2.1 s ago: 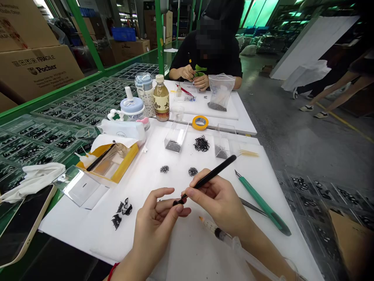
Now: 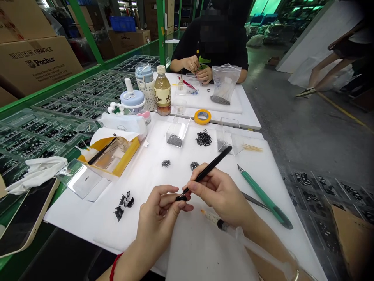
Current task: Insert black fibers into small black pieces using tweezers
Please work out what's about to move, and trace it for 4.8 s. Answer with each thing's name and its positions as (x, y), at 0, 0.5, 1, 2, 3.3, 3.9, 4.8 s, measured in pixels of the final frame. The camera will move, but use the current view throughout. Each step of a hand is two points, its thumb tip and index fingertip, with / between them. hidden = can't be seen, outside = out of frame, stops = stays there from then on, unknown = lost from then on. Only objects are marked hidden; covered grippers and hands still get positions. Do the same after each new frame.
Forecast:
black tweezers: (207, 169) (214, 162) (224, 159) (219, 160) (218, 159) (218, 158) (222, 160)
small black plastic piece: (181, 198) (130, 203) hidden hidden hidden hidden hidden
small black plastic piece: hidden (157, 202) (168, 211) (200, 238) (198, 238) (199, 237) (185, 215)
left hand: (183, 199)/(178, 192) (126, 208)/(130, 201) (155, 205)/(161, 196) (198, 238)/(206, 234) (197, 242)/(205, 237) (198, 242)/(200, 234) (186, 216)/(186, 206)
right hand: (188, 182)/(193, 184) (194, 166)/(196, 166) (202, 163)/(206, 164) (199, 164)/(203, 165) (200, 165)/(202, 165) (199, 164)/(201, 165) (201, 166)/(206, 166)

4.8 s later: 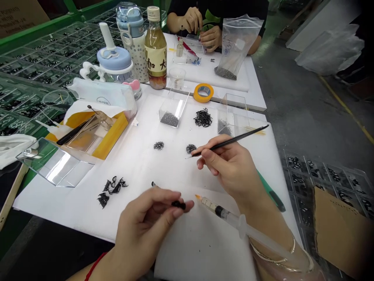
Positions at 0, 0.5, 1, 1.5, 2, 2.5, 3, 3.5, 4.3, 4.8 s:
black tweezers: (228, 142) (217, 150) (216, 152) (216, 151) (214, 152) (214, 153) (217, 149) (189, 129) (187, 129) (186, 129)
small black plastic piece: (179, 205) (180, 183) (180, 181) (180, 181) (180, 182) (181, 185) (182, 190) (191, 217) (190, 211) (194, 217)
left hand: (179, 205)/(181, 196) (180, 187)/(175, 186) (179, 189)/(175, 192) (179, 188)/(172, 194) (180, 188)/(176, 192) (180, 191)/(178, 195) (183, 196)/(180, 196) (189, 225)/(183, 228) (192, 219)/(186, 210) (189, 226)/(192, 214)
right hand: (201, 148)/(206, 149) (199, 156)/(201, 160) (193, 161)/(198, 162) (190, 164)/(195, 162) (191, 161)/(195, 162) (190, 166)/(196, 163) (198, 157)/(200, 154) (164, 141)/(167, 142) stops

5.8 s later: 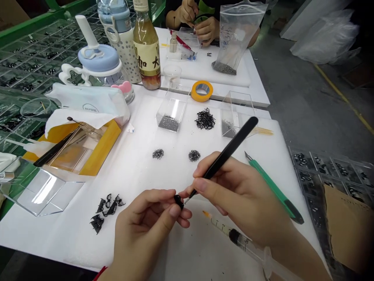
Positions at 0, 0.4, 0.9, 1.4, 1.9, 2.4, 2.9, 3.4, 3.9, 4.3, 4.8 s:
black tweezers: (222, 158) (221, 161) (221, 162) (223, 162) (222, 162) (225, 160) (244, 178) (243, 185) (239, 185) (234, 178) (230, 185)
small black plastic piece: (179, 201) (179, 201) (179, 202) (178, 201) (178, 202) (174, 200) (169, 208) (168, 208) (166, 206) (164, 196) (158, 188)
left hand: (179, 202)/(178, 194) (179, 206)/(176, 197) (179, 206)/(176, 197) (179, 202)/(176, 194) (177, 203)/(176, 196) (174, 202)/(172, 196) (170, 208)/(165, 203) (169, 208)/(164, 202) (168, 207)/(161, 204) (165, 194)/(158, 192) (156, 186)/(156, 177)
right hand: (192, 177)/(196, 177) (190, 181)/(195, 183) (190, 182)/(194, 184) (193, 181)/(197, 183) (193, 183)/(197, 185) (193, 181)/(198, 183) (198, 196)/(205, 195) (193, 203)/(200, 202) (197, 198)/(204, 194) (202, 191)/(205, 190) (198, 200)/(202, 198)

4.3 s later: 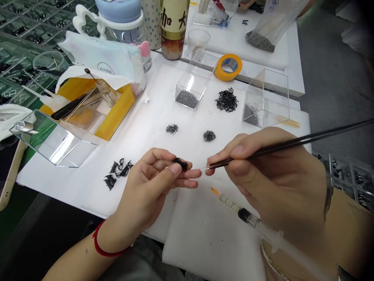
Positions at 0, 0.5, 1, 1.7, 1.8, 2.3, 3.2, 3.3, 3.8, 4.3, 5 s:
black tweezers: (280, 145) (273, 153) (215, 157) (181, 137) (182, 135) (182, 132) (184, 137) (183, 138) (181, 140) stops
small black plastic piece: (181, 164) (175, 156) (129, 164) (151, 199) (153, 200) (154, 201) (149, 188) (150, 188) (151, 190) stops
left hand: (181, 163)/(175, 160) (173, 154)/(175, 144) (128, 163)/(131, 151) (152, 206)/(156, 194) (151, 210)/(158, 197) (153, 209)/(159, 196) (152, 194)/(151, 182) (153, 195)/(151, 183) (154, 197)/(151, 186) stops
right hand: (230, 160)/(238, 156) (222, 169)/(232, 165) (184, 178)/(182, 175) (155, 158)/(156, 159) (156, 155)/(159, 156) (160, 154)/(162, 155) (165, 170)/(165, 164) (163, 175)/(161, 167) (160, 180)/(158, 172) (159, 177)/(159, 170) (158, 178)/(159, 173)

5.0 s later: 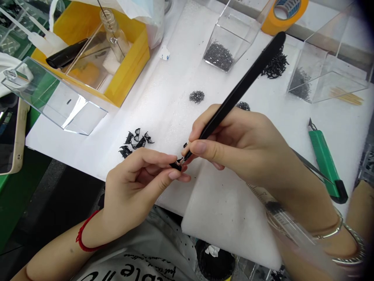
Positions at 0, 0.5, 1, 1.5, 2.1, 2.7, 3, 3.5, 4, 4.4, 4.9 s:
black tweezers: (233, 98) (234, 99) (225, 112) (362, 50) (317, 73) (305, 79) (313, 78) (312, 76) (310, 76) (353, 60) hidden
small black plastic piece: (176, 165) (177, 166) (178, 168) (146, 159) hidden hidden hidden hidden hidden hidden hidden
small black plastic piece: (183, 160) (183, 160) (183, 160) (183, 160) (183, 160) (199, 177) (213, 198) (220, 193) (222, 193) (221, 188) (197, 140)
left hand: (177, 174)/(177, 162) (177, 173)/(179, 161) (180, 174)/(181, 166) (144, 166)/(153, 156) (171, 163)/(184, 152) (187, 180)/(212, 172) (210, 197)/(234, 205) (230, 203)/(221, 195) (230, 202)/(224, 196) (231, 199)/(225, 188) (205, 145)/(209, 124)
right hand: (190, 150)/(192, 144) (189, 152)/(193, 144) (193, 156)/(198, 150) (275, 78)/(282, 78) (263, 96)/(262, 97) (256, 100)/(257, 101) (258, 98)/(261, 98) (259, 101)/(260, 99) (256, 101)/(258, 100) (275, 88)/(279, 91) unknown

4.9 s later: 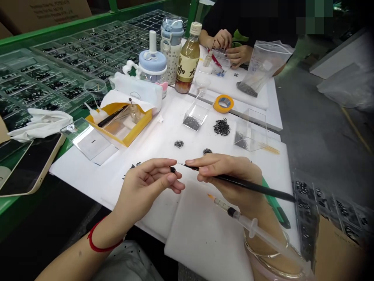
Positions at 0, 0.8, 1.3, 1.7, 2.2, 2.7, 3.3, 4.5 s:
black tweezers: (237, 181) (220, 183) (220, 184) (222, 173) (207, 150) (208, 150) (208, 150) (218, 144)
small black plastic piece: (173, 169) (168, 164) (169, 164) (168, 165) (175, 173) (176, 174) (178, 175) (178, 179)
left hand: (176, 172)/(178, 162) (170, 169)/(174, 157) (172, 169)/(174, 157) (173, 169)/(172, 159) (182, 177)/(176, 172) (182, 178)/(177, 173) (183, 179)/(179, 175) (182, 183)/(180, 179)
right hand: (200, 176)/(200, 175) (193, 181)/(185, 177) (192, 180)/(184, 180) (192, 176)/(194, 169) (192, 159)/(192, 158) (193, 157)/(194, 158) (193, 156)/(193, 158) (201, 146)/(200, 146)

